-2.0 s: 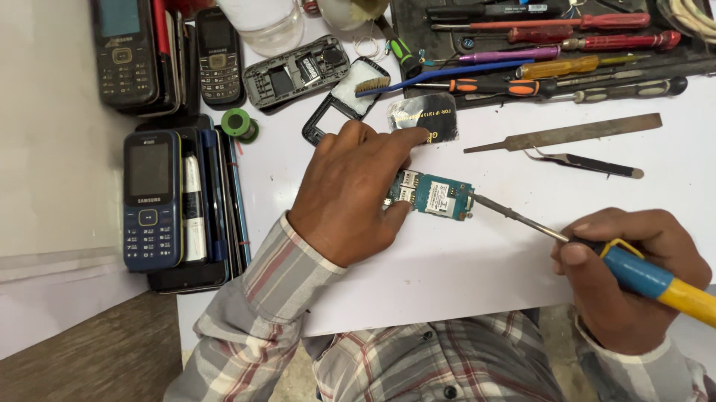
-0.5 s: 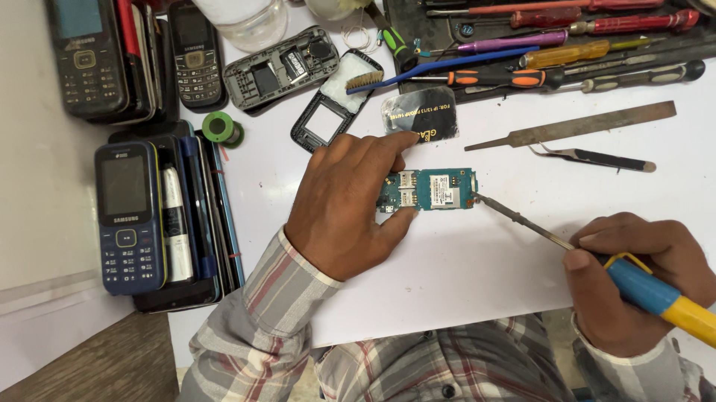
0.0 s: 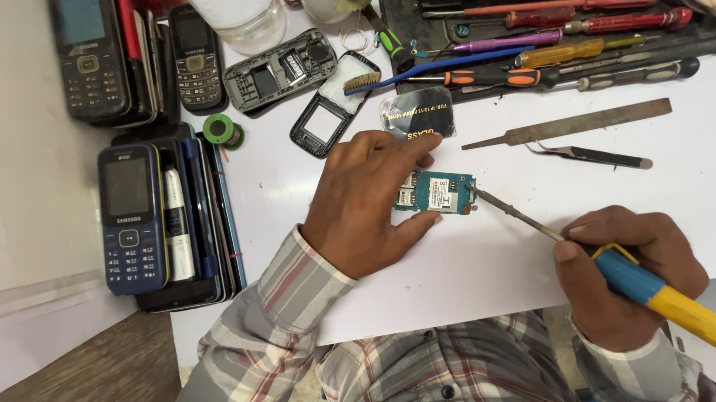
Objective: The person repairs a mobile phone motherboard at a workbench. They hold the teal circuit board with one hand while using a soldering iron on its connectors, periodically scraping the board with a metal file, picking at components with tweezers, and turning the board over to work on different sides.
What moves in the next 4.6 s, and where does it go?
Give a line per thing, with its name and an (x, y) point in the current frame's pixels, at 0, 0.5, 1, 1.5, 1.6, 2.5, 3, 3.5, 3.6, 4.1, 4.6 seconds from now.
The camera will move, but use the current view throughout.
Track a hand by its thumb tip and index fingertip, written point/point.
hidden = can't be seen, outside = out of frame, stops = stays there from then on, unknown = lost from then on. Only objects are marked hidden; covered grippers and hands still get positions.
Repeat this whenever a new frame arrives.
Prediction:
teal phone circuit board: (428, 192) (426, 192) (426, 192) (426, 193) (427, 193) (426, 192) (427, 193) (426, 193) (426, 193) (430, 194) (415, 168)
blue and yellow soldering iron: (624, 276) (621, 278) (612, 276) (611, 275) (611, 276) (610, 277) (608, 278) (612, 281) (608, 278) (652, 285) (676, 277)
left hand: (430, 220)/(434, 136) (428, 216)/(439, 144) (428, 216)/(439, 144) (429, 217)/(439, 146) (429, 216)/(439, 145) (430, 215)/(439, 144) (428, 216)/(436, 145) (430, 215)/(438, 145) (430, 215)/(437, 145) (432, 217)/(435, 146) (398, 167)/(411, 125)
right hand: (565, 238)/(591, 231) (562, 240)/(588, 232) (553, 244)/(581, 233) (554, 242)/(580, 234) (555, 243)/(580, 234) (554, 242)/(579, 234) (549, 245)/(578, 236) (551, 244)/(579, 235) (548, 246)/(578, 235) (598, 239)/(626, 238) (630, 236)/(641, 240)

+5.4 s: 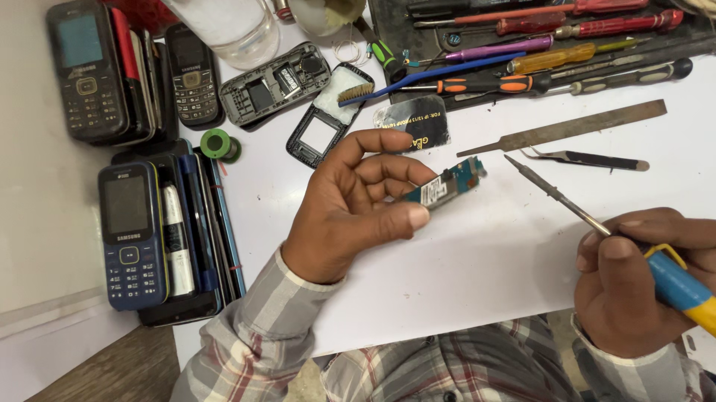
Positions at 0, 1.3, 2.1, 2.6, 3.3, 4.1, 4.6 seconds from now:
teal phone circuit board: (436, 192) (422, 214) (421, 205) stops
blue and yellow soldering iron: (669, 279) (661, 276) (655, 273) (631, 273) (585, 273) (589, 275) (582, 274)
metal shield cover with white label: (436, 192) (438, 216) (433, 201) stops
left hand: (414, 215)/(406, 143) (421, 222)/(420, 158) (428, 228)/(416, 157) (421, 229)/(422, 160) stops
right hand: (617, 235)/(636, 241) (605, 231)/(635, 228) (600, 230)/(625, 227) (572, 237)/(598, 228) (527, 249)/(552, 231) (530, 250)/(554, 232) (524, 252)/(550, 233)

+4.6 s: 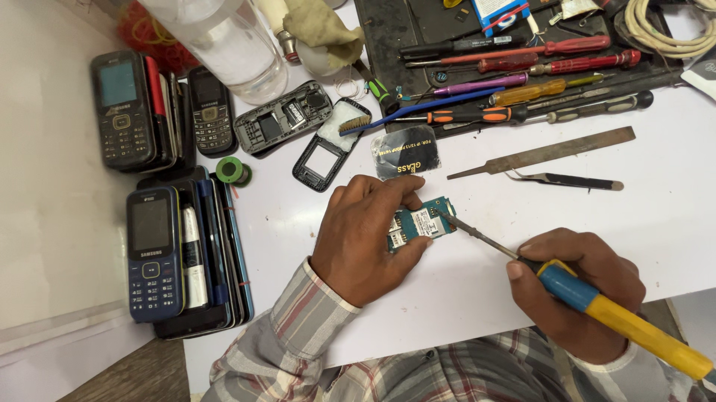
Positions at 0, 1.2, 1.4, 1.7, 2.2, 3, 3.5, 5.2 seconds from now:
blue and yellow soldering iron: (568, 287) (599, 300) (620, 286) (655, 251) (641, 239) outside outside hidden
left hand: (421, 246)/(419, 184) (422, 247)/(419, 183) (420, 247)/(417, 183) (392, 236)/(403, 184) (397, 259)/(385, 218) stops
right hand: (515, 267)/(537, 249) (542, 264)/(562, 257) (567, 249)/(588, 244) (621, 233)/(609, 234) (623, 231)/(602, 222) outside outside unknown

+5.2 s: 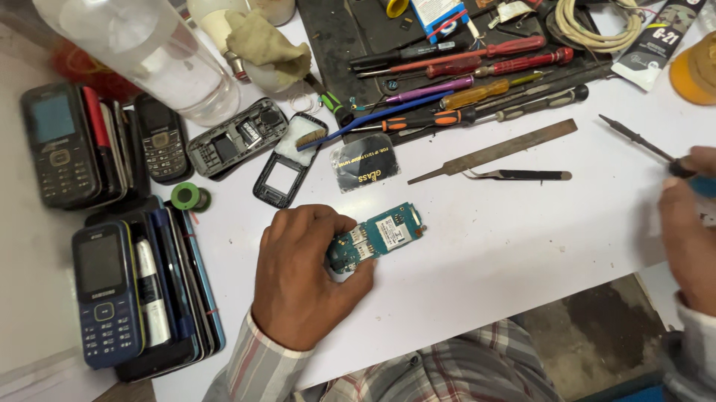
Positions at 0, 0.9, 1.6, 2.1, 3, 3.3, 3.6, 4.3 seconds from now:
teal phone circuit board: (374, 239) (372, 231) (387, 242) (339, 154) (303, 157) (299, 152) (306, 161) (296, 158)
black curved tweezers: (519, 174) (510, 183) (465, 208) (448, 148) (404, 148) (397, 161) (376, 180) (366, 181)
metal shield cover with white label: (393, 232) (390, 225) (412, 239) (378, 163) (316, 180) (306, 179) stops
left hand: (364, 267)/(349, 231) (362, 260)/(345, 228) (367, 283)/(354, 231) (357, 206)/(334, 106) (255, 157)/(312, 112) (255, 138)/(323, 114) (255, 136)/(332, 130) (245, 148)/(318, 135)

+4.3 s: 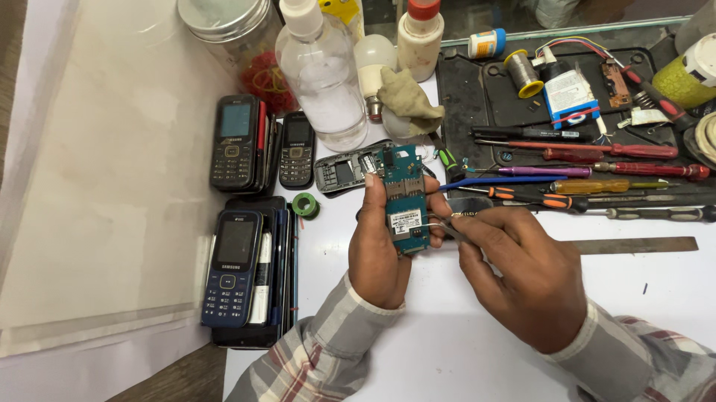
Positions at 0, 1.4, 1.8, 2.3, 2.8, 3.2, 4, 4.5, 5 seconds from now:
black curved tweezers: (464, 238) (491, 233) (490, 240) (493, 244) (491, 237) (497, 228) (473, 238) (457, 259) (460, 261)
metal shield cover with white label: (405, 223) (407, 205) (412, 207) (416, 209) (417, 203) (424, 202) (416, 220) (410, 227) (412, 231)
left hand: (365, 179)/(429, 184) (357, 171)/(412, 179) (362, 173)/(412, 182) (374, 178)/(409, 181) (390, 182)/(398, 174) (394, 184)/(401, 173) (372, 176)/(432, 178) (371, 181)/(435, 189) (371, 182)/(436, 195)
right hand: (466, 248)/(460, 220) (474, 236)/(473, 213) (465, 245)/(475, 217) (465, 248)/(481, 224) (469, 241)/(486, 219) (478, 230)/(497, 211) (466, 242)/(469, 222) (446, 268)/(455, 242) (444, 265)/(452, 248)

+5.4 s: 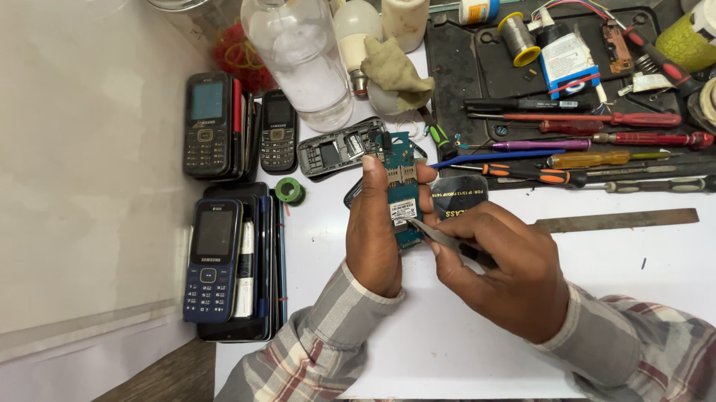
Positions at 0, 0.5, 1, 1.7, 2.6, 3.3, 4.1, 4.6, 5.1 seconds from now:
teal phone circuit board: (402, 191) (401, 191) (401, 191) (402, 193) (390, 174) (388, 164) (385, 161) (419, 177) (429, 185)
black curved tweezers: (453, 243) (453, 244) (452, 244) (456, 240) (480, 222) (480, 219) (486, 213) (507, 212) (518, 210)
metal shield cover with white label: (403, 213) (403, 213) (402, 214) (404, 214) (403, 187) (415, 179) (415, 171) (447, 192) (465, 185)
left hand: (360, 161)/(427, 175) (360, 162)/(426, 176) (360, 163)/(425, 179) (360, 160)/(427, 179) (358, 155)/(397, 153) (390, 165)/(390, 139) (397, 170)/(392, 135) (441, 200)/(429, 151) (455, 214)/(438, 157)
right hand: (436, 248)/(446, 229) (440, 248)/(450, 231) (438, 250)/(448, 234) (443, 248)/(444, 243) (462, 226)/(471, 215) (464, 222)/(471, 214) (475, 220)/(478, 208) (463, 220)/(474, 202) (484, 204)/(489, 206)

